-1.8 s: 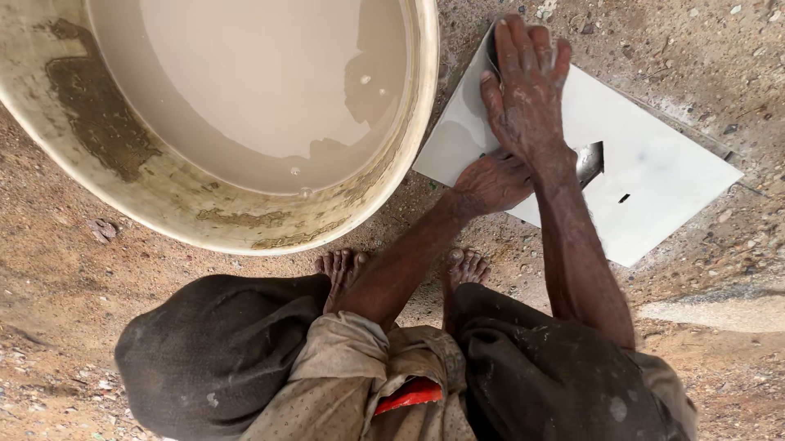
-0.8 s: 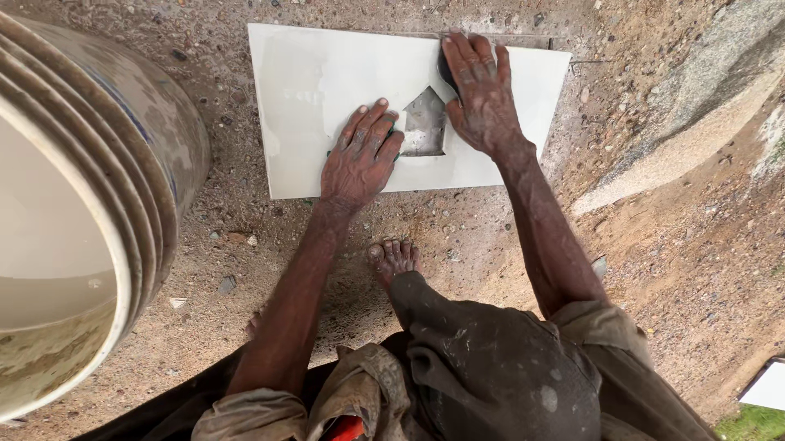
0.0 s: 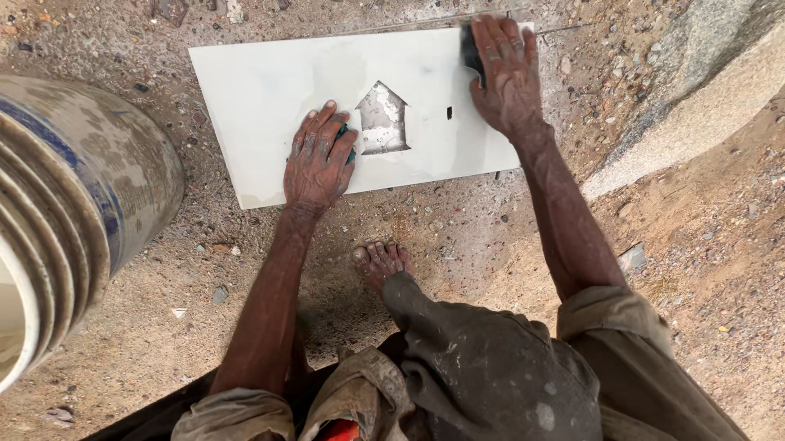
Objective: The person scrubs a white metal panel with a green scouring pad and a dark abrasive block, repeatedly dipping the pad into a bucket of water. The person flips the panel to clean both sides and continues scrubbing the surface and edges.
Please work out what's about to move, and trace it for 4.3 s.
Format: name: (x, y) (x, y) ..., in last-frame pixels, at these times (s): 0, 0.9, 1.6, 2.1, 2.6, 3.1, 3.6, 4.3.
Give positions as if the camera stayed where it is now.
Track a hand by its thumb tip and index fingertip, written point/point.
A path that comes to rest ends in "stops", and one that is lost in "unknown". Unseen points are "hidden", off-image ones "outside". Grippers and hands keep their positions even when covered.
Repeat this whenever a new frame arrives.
green scouring pad: (343, 140) (339, 140) (339, 139) (346, 136) hidden hidden hidden (366, 146)
dark abrasive block: (472, 51) (496, 46) (462, 50) (477, 42) (405, 43) (370, 48) (354, 47) (458, 61)
left hand: (351, 155)/(354, 134) (346, 160)/(350, 133) (351, 152)/(353, 129) (355, 146)/(357, 125) (369, 142)/(370, 128) (392, 144)/(397, 122) (400, 144)/(408, 119) (372, 161)/(373, 141)
right hand: (486, 73)/(489, 16) (484, 65)/(489, 15) (490, 63)/(489, 15) (479, 56)/(471, 14) (407, 58)/(396, 16) (351, 66)/(332, 15) (337, 62)/(323, 13) (492, 74)/(494, 24)

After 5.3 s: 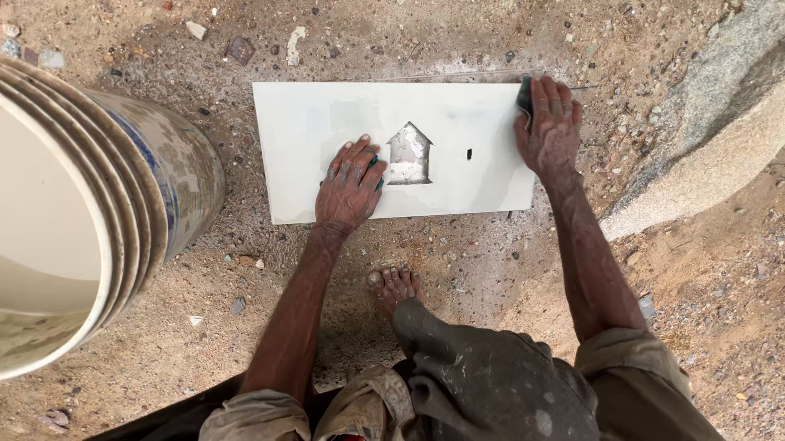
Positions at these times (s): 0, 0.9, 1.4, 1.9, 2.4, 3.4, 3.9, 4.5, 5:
dark abrasive block: (526, 98) (315, 83) (324, 164) hidden hidden (347, 207) hidden hidden hidden
left hand: (380, 184)/(384, 162) (412, 153)/(420, 133) (414, 185)/(402, 150) (341, 375)/(324, 301) (425, 160)/(427, 145) (344, 354)/(324, 286) (373, 250)/(361, 209) (432, 155)/(427, 134) (342, 381)/(329, 301)
right hand: (496, 107)/(512, 70) (320, 99)/(312, 54) (342, 162)/(300, 147) (331, 111)/(311, 93) (352, 110)/(333, 107) (350, 161)/(345, 152) (342, 127)/(330, 114) (345, 118)/(319, 108) (355, 147)/(348, 134)

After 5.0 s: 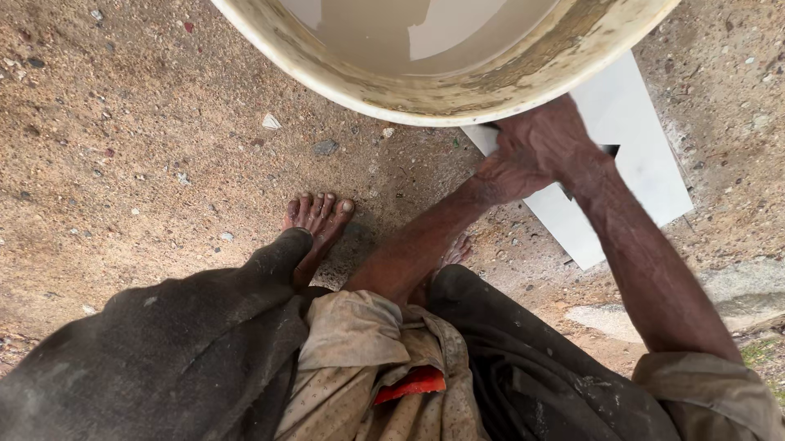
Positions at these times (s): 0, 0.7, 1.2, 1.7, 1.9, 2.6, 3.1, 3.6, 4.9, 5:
green scouring pad: hidden hidden hidden hidden hidden hidden (582, 183) outside (548, 41) (546, 40)
dark abrasive block: hidden hidden hidden hidden hidden (461, 145) (580, 47) hidden (523, 198) (521, 198)
left hand: (309, 275)/(348, 201) (343, 261)/(375, 197) (326, 269)/(359, 204) (336, 252)/(364, 204) (339, 259)/(365, 207) (344, 247)/(366, 203) (597, 180)/(619, 166) outside (542, 61)/(564, 43) (537, 62)/(559, 42)
right hand: (513, 106)/(515, 88) (539, 78)/(555, 46) (548, 115)/(548, 70) (583, 99)/(584, 63) (573, 107)/(572, 73) (538, 138)/(520, 110) (584, 85)/(573, 34) (682, 224)/(692, 176) (527, 183)/(554, 206) (528, 187)/(552, 212)

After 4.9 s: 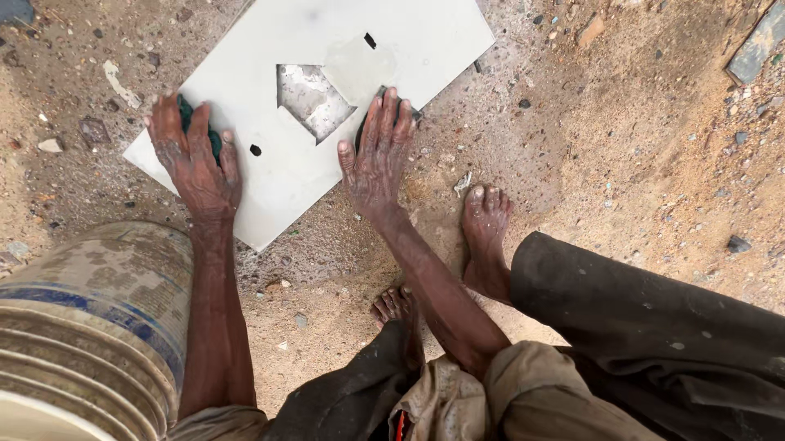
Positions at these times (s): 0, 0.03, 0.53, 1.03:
green scouring pad: (198, 125) (198, 125) (202, 141) (198, 141)
dark abrasive block: (370, 120) (374, 116) (419, 79) hidden
left hand: (219, 123)/(199, 102) (221, 126)/(201, 104) (225, 141)/(204, 121) (220, 143)/(203, 124)
right hand: (350, 119)/(391, 67) (360, 110)/(403, 61) (392, 98)/(433, 61) (426, 64)/(473, 27)

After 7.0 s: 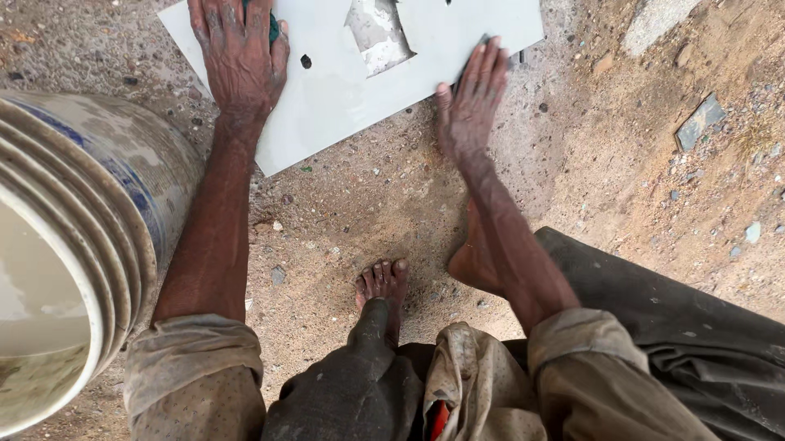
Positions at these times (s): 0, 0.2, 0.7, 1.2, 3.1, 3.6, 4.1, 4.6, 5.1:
green scouring pad: (269, 21) (254, 17) (248, 20) (249, 21) hidden hidden (259, 17) (84, 157) (314, 120)
dark abrasive block: (469, 66) (492, 42) (481, 42) (470, 43) (320, 127) (425, 76) (480, 30) (374, 56) (260, 91)
left hand: (282, 18)/outside (274, 29)/outside (265, 29)/outside (276, 25)/outside unknown
right hand: (444, 71)/(495, 26) (460, 35)/outside (482, 10)/outside (477, 18)/outside (355, 175)/(317, 155) (447, 127)/(409, 106) (496, 32)/outside (370, 65)/(374, 1) (275, 141)/(245, 87)

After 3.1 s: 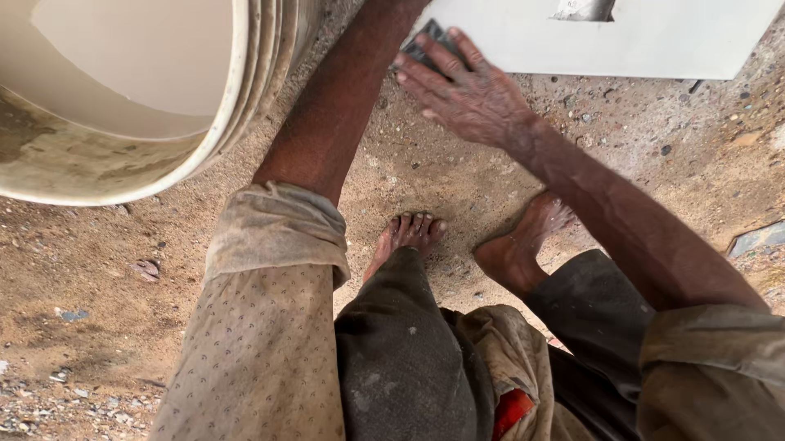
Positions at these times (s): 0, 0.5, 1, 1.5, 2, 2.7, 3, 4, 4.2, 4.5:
green scouring pad: hidden hidden outside outside (460, 36) (383, 97) (378, 100) outside outside outside
dark abrasive block: (430, 48) (563, 55) (672, 38) (549, 2) outside outside outside outside outside (501, 50)
right hand: (435, 118)/(411, 76) (548, 120)/(527, 77) (692, 50)/outside (544, 10)/outside (387, 36)/outside outside outside outside outside (443, 51)/outside

